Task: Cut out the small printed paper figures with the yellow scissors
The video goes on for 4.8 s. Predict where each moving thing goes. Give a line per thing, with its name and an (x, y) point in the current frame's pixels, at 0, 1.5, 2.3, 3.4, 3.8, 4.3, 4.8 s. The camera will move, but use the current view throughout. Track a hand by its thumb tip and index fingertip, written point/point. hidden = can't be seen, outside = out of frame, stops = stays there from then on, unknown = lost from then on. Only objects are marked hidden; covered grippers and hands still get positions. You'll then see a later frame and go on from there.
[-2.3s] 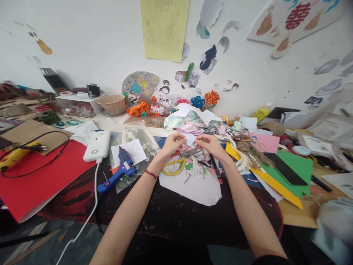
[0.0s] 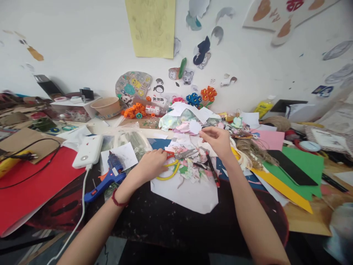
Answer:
small white paper figure cutout: (195, 127) (195, 131) (197, 127) (202, 124) (191, 131) (178, 144) (176, 140)
scissors with yellow and red handles: (173, 160) (168, 148) (169, 149) (171, 158) (172, 160) (169, 165) (169, 165)
left hand: (167, 167)/(168, 160) (172, 151)/(161, 143) (173, 151)/(162, 147) (168, 160)/(165, 159) (172, 150)/(171, 153) (168, 139)/(171, 155) (170, 143)/(169, 149)
right hand: (199, 133)/(200, 133) (204, 132)/(204, 132) (204, 132)/(202, 133) (206, 131)/(207, 131) (199, 134)/(196, 136) (192, 148)/(182, 148) (185, 142)/(184, 144)

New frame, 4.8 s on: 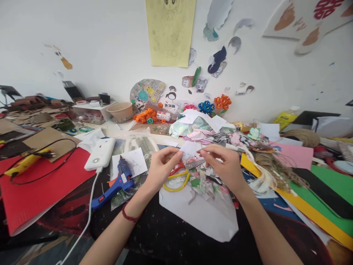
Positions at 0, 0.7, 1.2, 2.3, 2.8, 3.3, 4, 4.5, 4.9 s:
small white paper figure cutout: (190, 150) (191, 153) (191, 152) (191, 154) (188, 155) (197, 149) (268, 137) (264, 140) (261, 139)
left hand: (185, 153)/(182, 158) (185, 155)/(184, 160) (192, 162)/(185, 165) (187, 158)/(186, 160) (184, 155)/(183, 156) (187, 155)/(187, 154) (213, 151)/(212, 148) (204, 144)/(204, 141) unknown
right hand: (201, 153)/(199, 154) (200, 156)/(199, 159) (199, 156)/(198, 159) (198, 158)/(198, 159) (189, 165)/(190, 163) (202, 152)/(205, 152) (274, 133)/(271, 130) (269, 138)/(267, 134) (263, 143)/(262, 139)

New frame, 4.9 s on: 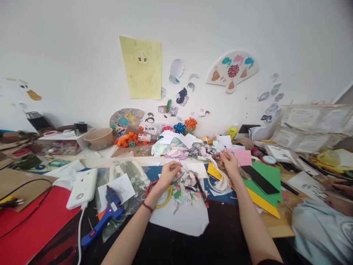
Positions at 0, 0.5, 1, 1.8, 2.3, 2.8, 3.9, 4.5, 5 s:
small white paper figure cutout: (218, 150) (217, 150) (216, 150) (216, 151) (216, 152) (223, 152) (234, 154) (199, 156) (191, 158)

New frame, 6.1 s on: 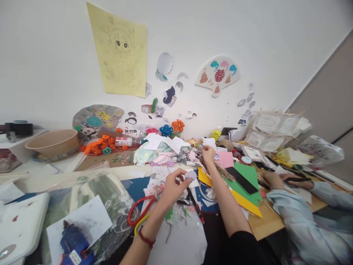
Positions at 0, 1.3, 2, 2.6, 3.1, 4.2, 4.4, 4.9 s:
small white paper figure cutout: (190, 176) (189, 174) (180, 169) (178, 169) (179, 168) (182, 173) (183, 173) (180, 172)
mint green pendant with green tassel: (206, 149) (238, 123) (195, 146) (243, 129) (195, 140) (186, 147) stops
pink pendant with tassel: hidden hidden hidden hidden hidden (222, 139) (223, 130) (186, 162)
left hand: (193, 179)/(189, 178) (188, 176)/(188, 173) (180, 170)/(181, 169) (179, 170)/(180, 167) (179, 169)/(180, 167) (181, 172)/(182, 171) (182, 173)/(182, 172) (183, 173)/(179, 173)
right hand: (203, 145)/(205, 144) (222, 115)/(222, 115) (197, 134)/(195, 136) (241, 120)/(239, 122) (200, 131)/(201, 130) (219, 133)/(219, 132) (223, 126)/(218, 124) (186, 153)/(177, 156)

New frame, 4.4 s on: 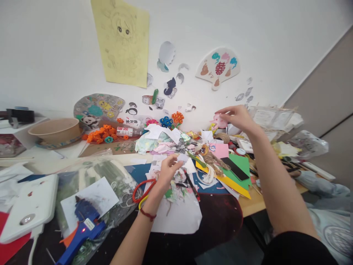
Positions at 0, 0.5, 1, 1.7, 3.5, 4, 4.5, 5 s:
pink pendant with tassel: (220, 120) (186, 147) (185, 150) (184, 155) hidden hidden hidden hidden
right hand: (221, 116)/(216, 114) (186, 139)/(177, 142) (183, 143)/(175, 144) (178, 152)/(171, 152) unknown

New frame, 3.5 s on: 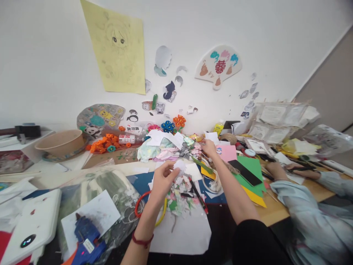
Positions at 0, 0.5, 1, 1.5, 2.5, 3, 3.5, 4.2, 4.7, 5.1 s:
small white paper figure cutout: (180, 166) (183, 169) (184, 171) (185, 171) (182, 168) (184, 170) (182, 168) (183, 168) (177, 164) (183, 167)
fan-shaped brown and black pendant: hidden hidden hidden hidden hidden (211, 155) (215, 146) (223, 127) (227, 104) (223, 137)

